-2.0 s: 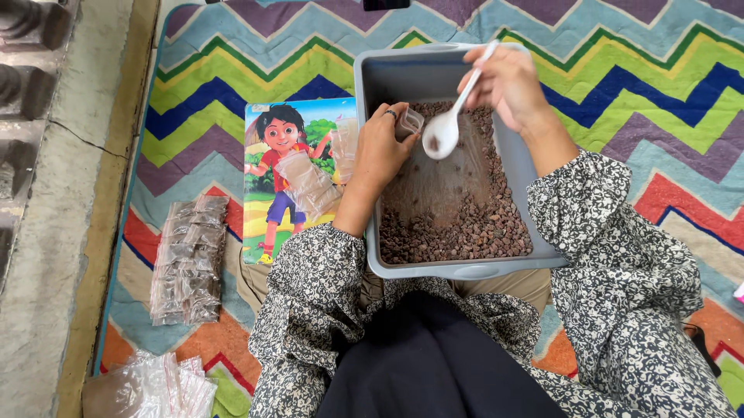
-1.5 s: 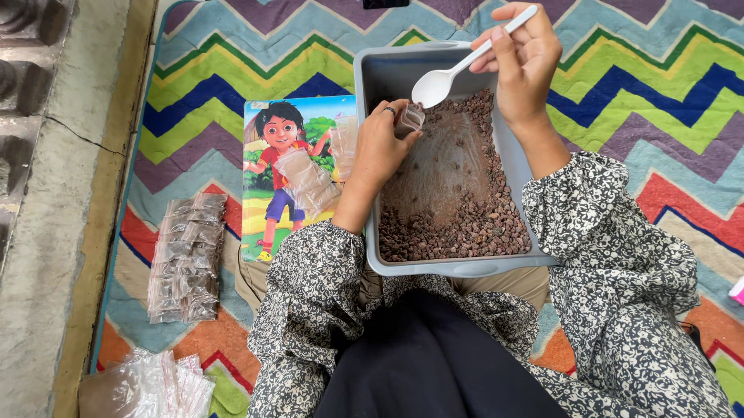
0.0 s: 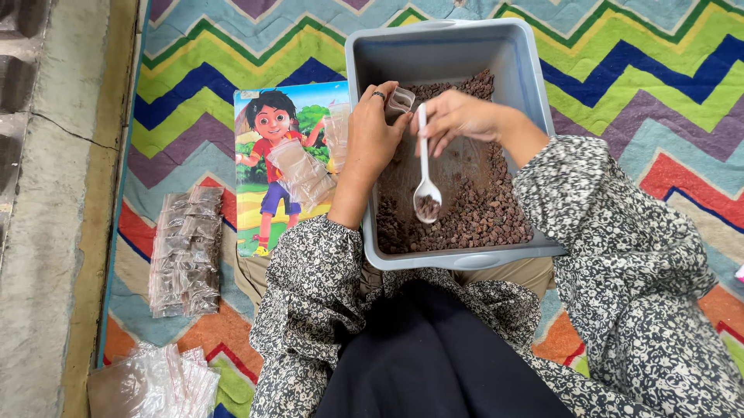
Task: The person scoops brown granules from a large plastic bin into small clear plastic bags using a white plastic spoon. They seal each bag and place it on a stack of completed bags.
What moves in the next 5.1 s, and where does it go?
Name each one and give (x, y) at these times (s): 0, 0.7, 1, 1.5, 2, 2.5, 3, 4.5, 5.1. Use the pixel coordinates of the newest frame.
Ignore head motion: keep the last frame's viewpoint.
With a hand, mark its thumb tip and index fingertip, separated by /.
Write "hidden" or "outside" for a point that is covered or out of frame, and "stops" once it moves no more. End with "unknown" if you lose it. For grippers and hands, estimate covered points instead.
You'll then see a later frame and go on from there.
white plastic spoon: (424, 172) (459, 46) (458, 44) (469, 78) (475, 130) (476, 138) stops
small clear plastic bag: (399, 103) (400, 105) (402, 104) (400, 104) (400, 104) (408, 101) (426, 79) (407, 100) (433, 89)
left hand: (407, 117)/(395, 85) (410, 117)/(398, 89) (413, 117)/(399, 87) (410, 113)/(398, 87) (411, 116)/(397, 88) (426, 108)/(407, 93) (419, 95)/(416, 86) (418, 101)/(402, 75) (425, 117)/(417, 84)
right hand: (418, 135)/(412, 137) (505, 5)/(502, 5) (502, 3)/(500, 6) (489, 51)/(495, 35) (472, 102)/(474, 68) (409, 124)/(404, 109) (428, 98)/(433, 83) (417, 124)/(416, 91) (438, 98)/(436, 61)

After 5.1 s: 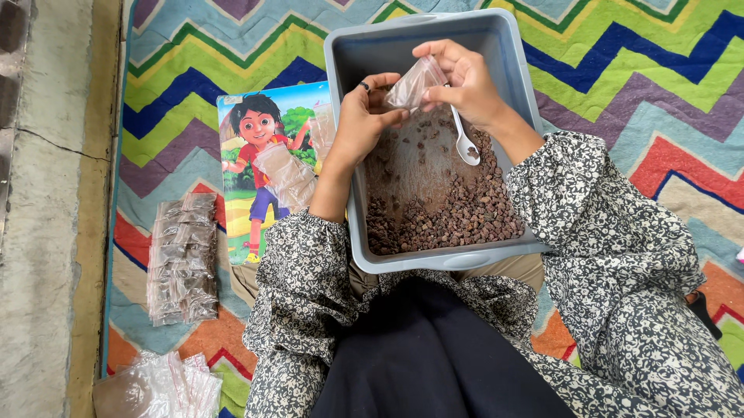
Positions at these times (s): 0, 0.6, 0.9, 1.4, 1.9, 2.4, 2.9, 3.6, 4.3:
small clear plastic bag: (415, 86) (413, 89) (409, 89) (405, 95) (406, 104) (403, 88) (409, 91) (415, 96) (406, 95)
left hand: (409, 115)/(399, 81) (419, 121)/(406, 127) (416, 118)/(399, 123) (403, 96)/(406, 92) (402, 100)/(404, 96) (388, 86)/(386, 87) (398, 97)/(403, 94) (401, 104)/(405, 95) (401, 103)/(391, 75)
right hand: (420, 95)/(416, 56) (420, 83)/(422, 62) (417, 84)/(418, 66) (414, 92)/(415, 81) (408, 98)/(408, 93) (408, 116)/(409, 105) (426, 76)/(430, 74) (432, 74)/(426, 60) (410, 103)/(409, 92)

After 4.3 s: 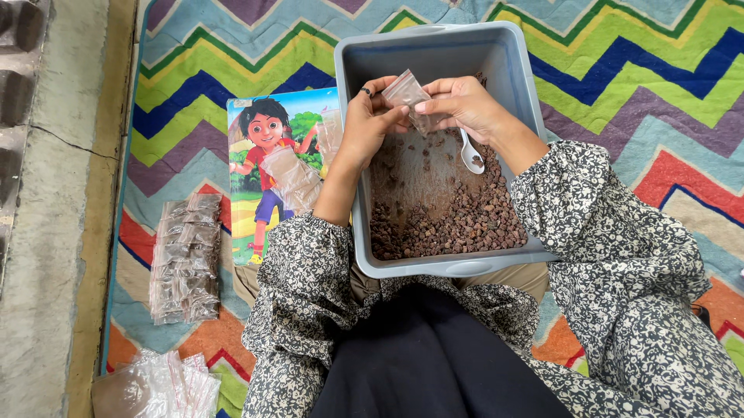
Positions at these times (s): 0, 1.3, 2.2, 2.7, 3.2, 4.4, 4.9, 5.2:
small clear plastic bag: (413, 101) (297, 60) (201, 212) (200, 212) (208, 207) stops
small clear plastic bag: hidden hidden hidden hidden (201, 190) (272, 159) (324, 100) (435, 97)
left hand: (408, 109)/(399, 82) (268, 101)/(255, 80) (163, 229)/(156, 225) (165, 232)/(157, 230) (134, 193)/(129, 185) (270, 167)/(265, 165) (348, 113)/(294, 68) (439, 109)/(434, 55)
right hand: (416, 109)/(416, 98) (287, 98)/(289, 99) (185, 211)/(179, 209) (185, 210)/(180, 208) (131, 146)/(130, 144) (277, 144)/(280, 147) (338, 112)/(343, 114) (438, 106)/(439, 103)

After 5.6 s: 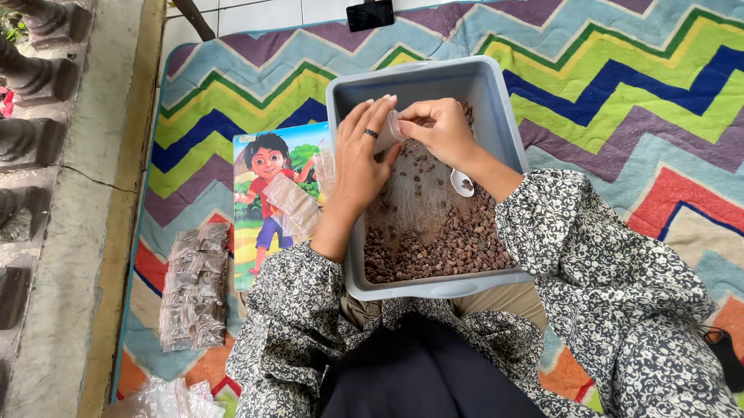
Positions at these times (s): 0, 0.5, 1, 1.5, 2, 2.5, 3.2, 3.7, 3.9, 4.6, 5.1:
white plastic spoon: (458, 175) (458, 175) (458, 175) (447, 155) (434, 96) (419, 120) (429, 167) (416, 92) (417, 93) (379, 214) (426, 105)
small clear plastic bag: (392, 128) (391, 134) (389, 140) (388, 143) (386, 143) (386, 143) (383, 142) (386, 147) (383, 143) (379, 141) (372, 136)
left hand: (401, 145)/(394, 98) (397, 147)/(394, 113) (393, 145)/(393, 122) (391, 153)/(389, 124) (391, 153)/(386, 124) (389, 154)/(385, 124) (385, 152)/(378, 126) (393, 154)/(382, 126) (391, 152)/(380, 125) (384, 151)/(374, 119) (375, 143)/(368, 118)
right hand: (396, 124)/(395, 123) (398, 124)/(399, 125) (432, 115)/(439, 125) (435, 133)/(442, 141) (434, 79)/(429, 75) (407, 97)/(413, 114) (409, 139)/(421, 155) (433, 52)/(419, 70) (436, 67)/(424, 77) (380, 184)/(371, 186) (442, 71)/(431, 80)

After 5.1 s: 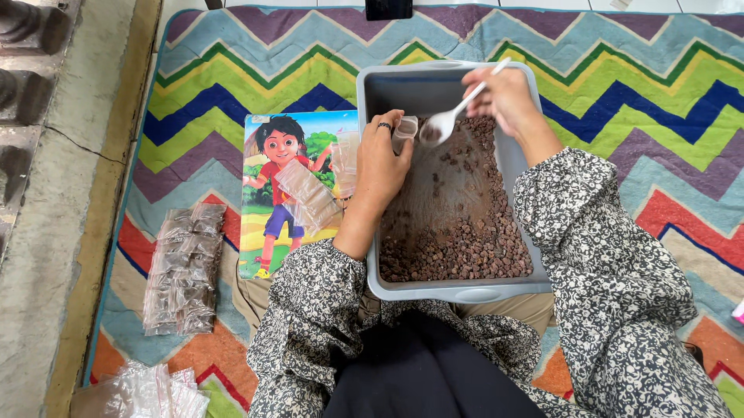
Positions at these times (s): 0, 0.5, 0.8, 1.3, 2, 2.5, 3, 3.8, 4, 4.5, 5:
white plastic spoon: (459, 107) (473, 87) (468, 91) (452, 105) (425, 133) (439, 118) (461, 90) (414, 154) (394, 203) (476, 85) (468, 96)
left hand: (405, 141)/(402, 114) (409, 146)/(404, 120) (407, 145)/(403, 119) (421, 144)/(403, 118) (409, 143)/(398, 114) (403, 136)/(391, 108) (408, 143)/(393, 112) stops
right hand: (478, 74)/(465, 82) (506, 48)/(491, 46) (495, 60)/(480, 59) (473, 81)/(457, 79) (428, 114)/(420, 124) (446, 86)/(440, 94) (485, 64)/(473, 62) (414, 138)/(410, 144) (403, 166)/(391, 167) (499, 53)/(487, 54) (467, 75)/(459, 80)

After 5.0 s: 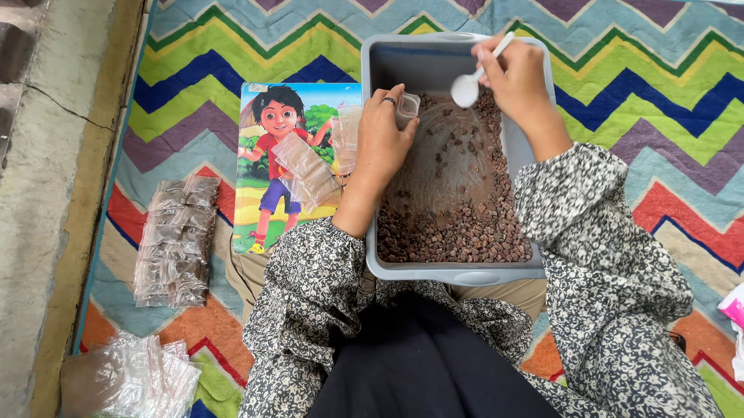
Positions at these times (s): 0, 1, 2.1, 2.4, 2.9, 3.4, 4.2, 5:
white plastic spoon: (481, 71) (475, 79) (444, 117) (398, 188) (471, 95) (473, 66) (424, 144) (490, 60)
right hand: (482, 48)/(473, 53) (489, 40)/(474, 47) (444, 99)/(436, 106) (402, 171)/(388, 155) (478, 58)/(466, 65) (484, 50)/(470, 46) (423, 115)/(413, 123) (512, 32)/(496, 29)

